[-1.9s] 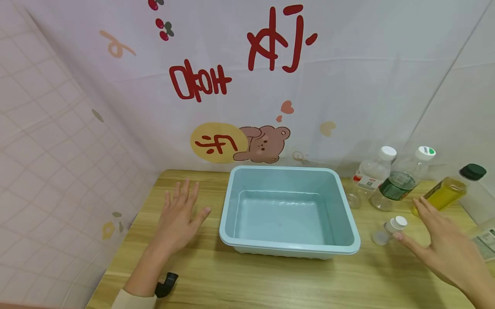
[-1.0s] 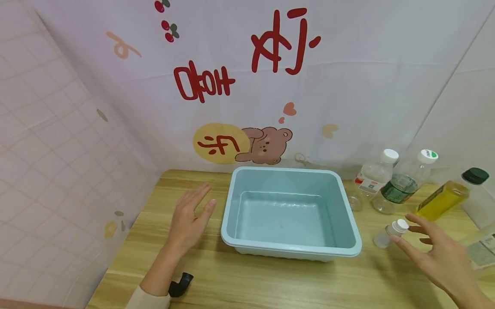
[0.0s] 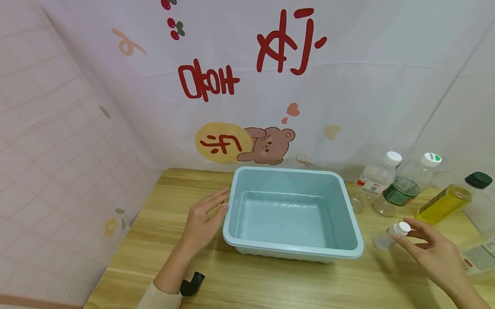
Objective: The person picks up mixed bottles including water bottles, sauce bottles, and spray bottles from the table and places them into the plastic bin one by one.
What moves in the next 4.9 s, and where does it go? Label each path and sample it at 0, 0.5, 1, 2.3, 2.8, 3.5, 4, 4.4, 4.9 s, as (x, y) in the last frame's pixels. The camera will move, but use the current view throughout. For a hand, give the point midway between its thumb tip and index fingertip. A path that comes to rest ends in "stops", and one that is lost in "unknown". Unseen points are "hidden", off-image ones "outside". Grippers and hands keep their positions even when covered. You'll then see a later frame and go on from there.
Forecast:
small clear bottle with white cap: (391, 236) (392, 236) (396, 234) (409, 203) (399, 184) (359, 166) (334, 159) (321, 153) (307, 149)
right hand: (400, 228) (402, 229) (409, 227) (426, 194) (419, 171) (370, 154) (342, 144) (328, 138) (312, 134)

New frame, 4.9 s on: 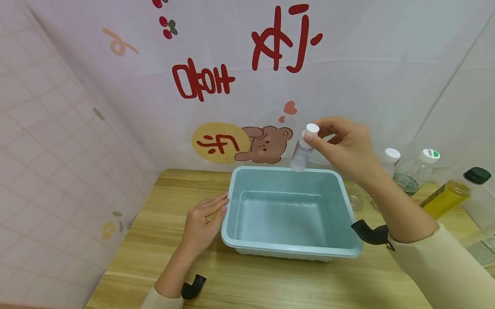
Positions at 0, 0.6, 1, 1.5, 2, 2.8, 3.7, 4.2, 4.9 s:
small clear bottle with white cap: (304, 149) (279, 154) (265, 165) (260, 176) (256, 189) (253, 197) stops
right hand: (309, 133) (278, 142) (264, 157) (258, 170) (254, 185) (253, 195) (256, 190) (259, 180) (280, 173)

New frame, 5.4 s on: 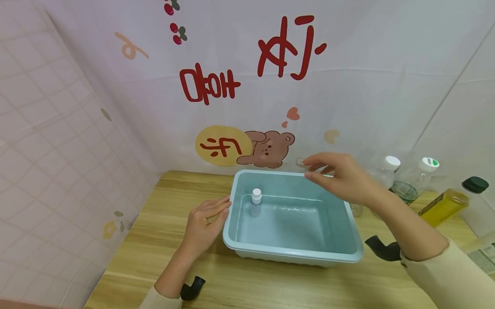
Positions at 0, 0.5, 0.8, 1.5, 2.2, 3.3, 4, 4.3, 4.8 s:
clear water bottle with red and white label: (379, 179) (379, 179) (379, 179) (379, 179) (379, 179) (372, 186) (372, 187) (373, 184) (381, 176)
right hand: (305, 172) (334, 169) (358, 170) (388, 162) (388, 160) (386, 165) (384, 169) (387, 165) (395, 158)

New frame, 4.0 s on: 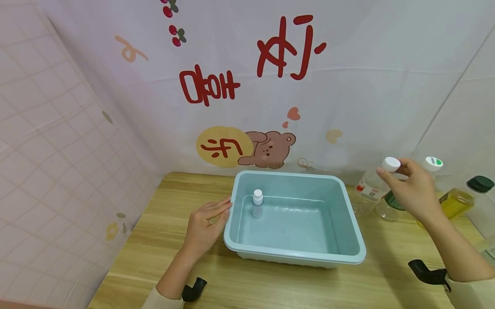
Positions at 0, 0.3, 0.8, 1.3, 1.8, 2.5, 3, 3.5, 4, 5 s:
clear water bottle with red and white label: (372, 187) (373, 185) (380, 176) (388, 168) (395, 153) (386, 141) (365, 140) (335, 148) (317, 155) (292, 171)
right hand: (386, 169) (390, 165) (398, 157) (411, 145) (423, 127) (417, 110) (394, 108) (359, 116) (335, 123) (295, 145)

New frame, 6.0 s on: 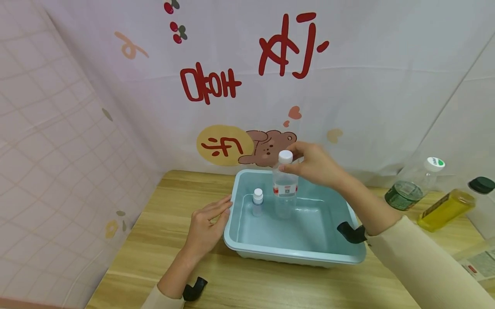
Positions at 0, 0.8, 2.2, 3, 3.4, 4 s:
clear water bottle with red and white label: (285, 185) (282, 192) (285, 194) stops
right hand: (283, 164) (281, 174) (289, 170) (310, 163) (330, 164) (372, 174)

